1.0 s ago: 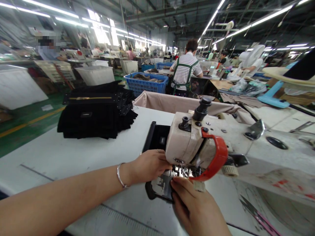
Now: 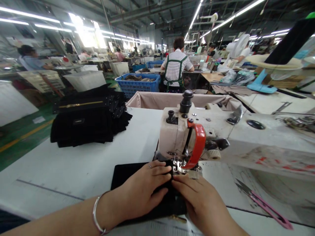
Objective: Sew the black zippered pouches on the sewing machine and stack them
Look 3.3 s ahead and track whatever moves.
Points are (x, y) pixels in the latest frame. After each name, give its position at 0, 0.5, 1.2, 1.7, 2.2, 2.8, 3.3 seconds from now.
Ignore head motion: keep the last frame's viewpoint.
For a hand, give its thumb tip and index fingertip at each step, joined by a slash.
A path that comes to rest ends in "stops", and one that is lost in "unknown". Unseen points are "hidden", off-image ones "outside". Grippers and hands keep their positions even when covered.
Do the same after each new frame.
black zippered pouch: (145, 189) (142, 185) (146, 161) (148, 147) (150, 144) (146, 154) (147, 150)
left hand: (168, 190)/(176, 179) (174, 216)/(175, 191) (167, 190)/(176, 176) (163, 174)/(171, 171) (163, 172)/(169, 172) (169, 176)/(173, 177) (170, 169)/(171, 172)
right hand: (188, 190)/(171, 184) (188, 190)/(172, 187) (186, 188)/(172, 172) (188, 175)/(186, 169) (186, 177)/(182, 173) (181, 181)/(175, 177) (182, 176)/(177, 174)

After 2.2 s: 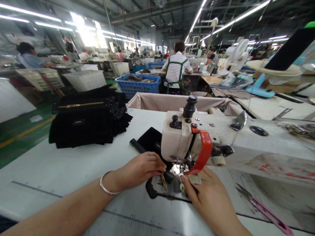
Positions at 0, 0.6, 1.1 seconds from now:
black zippered pouch: (151, 147) (146, 156) (147, 152)
left hand: (163, 175)/(169, 175) (170, 179)/(173, 180) (170, 172)/(172, 175)
right hand: (186, 181)/(183, 177) (182, 185)/(176, 180) (183, 180)/(177, 177)

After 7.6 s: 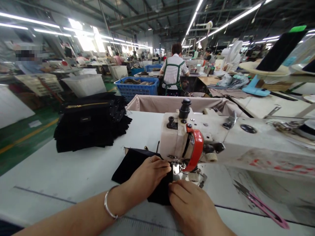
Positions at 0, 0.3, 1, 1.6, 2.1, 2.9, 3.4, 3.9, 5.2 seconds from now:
black zippered pouch: (144, 174) (143, 175) (144, 175) (144, 175) (146, 169) (146, 163) (147, 159) (146, 148) (152, 202)
left hand: (167, 175)/(178, 177) (167, 174)/(175, 176) (166, 214)/(172, 181) (165, 195)/(176, 189) (167, 193)/(174, 188) (165, 188)/(170, 189) (166, 185)/(171, 185) (170, 167)/(170, 171) (155, 183)/(157, 169)
right hand: (173, 201)/(167, 201) (171, 201)/(167, 202) (198, 203)/(180, 194) (178, 213)/(169, 215) (176, 208)/(167, 209) (181, 203)/(172, 198) (182, 199)/(170, 186) (180, 193)/(172, 177) (183, 195)/(173, 185)

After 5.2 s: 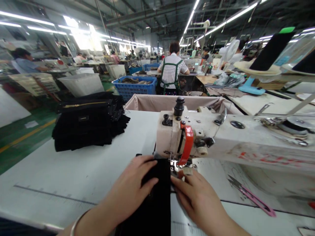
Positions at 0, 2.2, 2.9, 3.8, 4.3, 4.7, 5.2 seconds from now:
black zippered pouch: (150, 197) (147, 196) (151, 167) (151, 160) stops
left hand: (153, 179)/(155, 166) outside (161, 204)/(164, 210) (161, 189)/(167, 195) (162, 182)/(169, 180) (163, 189)/(170, 191) (165, 192)/(170, 194)

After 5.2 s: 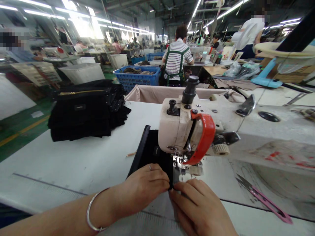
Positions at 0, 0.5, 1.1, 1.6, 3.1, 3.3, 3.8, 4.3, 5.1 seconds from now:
black zippered pouch: (153, 155) (153, 148) (154, 134) (147, 139) (142, 169) (143, 161) (145, 154) (146, 145) (145, 152)
left hand: (166, 189)/(172, 191) (167, 179)/(171, 182) (169, 157)/(168, 161) (167, 161)/(166, 165) (163, 203)/(173, 189) (164, 191)/(174, 181) (168, 176)/(171, 166) (164, 172)/(169, 170) (167, 176)/(172, 176)
right hand: (179, 201)/(170, 197) (180, 192)/(170, 180) (181, 179)/(173, 167) (180, 177)/(172, 167) (185, 190)/(170, 184) (184, 187)/(171, 176) (187, 181)/(177, 168) (188, 172)/(189, 181) (179, 181)/(171, 176)

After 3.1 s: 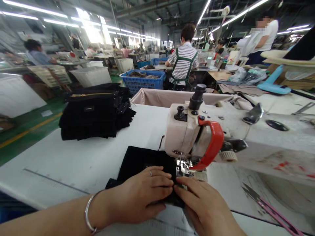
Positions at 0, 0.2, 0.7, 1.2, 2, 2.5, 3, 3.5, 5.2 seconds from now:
black zippered pouch: (146, 172) (147, 164) (149, 157) (150, 147) (149, 154) (149, 150) (150, 145) (151, 145) hidden
left hand: (166, 207)/(176, 193) (167, 196)/(177, 185) (172, 180)/(174, 170) (168, 175)/(172, 174) (170, 180)/(176, 181) (171, 174)/(174, 178) (172, 165)/(172, 171) (172, 164)/(174, 169) (18, 184)/(20, 162)
right hand: (188, 196)/(174, 189) (187, 193)/(174, 181) (190, 187)/(180, 172) (191, 178)/(193, 186) (182, 186)/(174, 181) (182, 182)/(176, 178) (185, 172)/(177, 170) (183, 172)/(177, 169) unknown

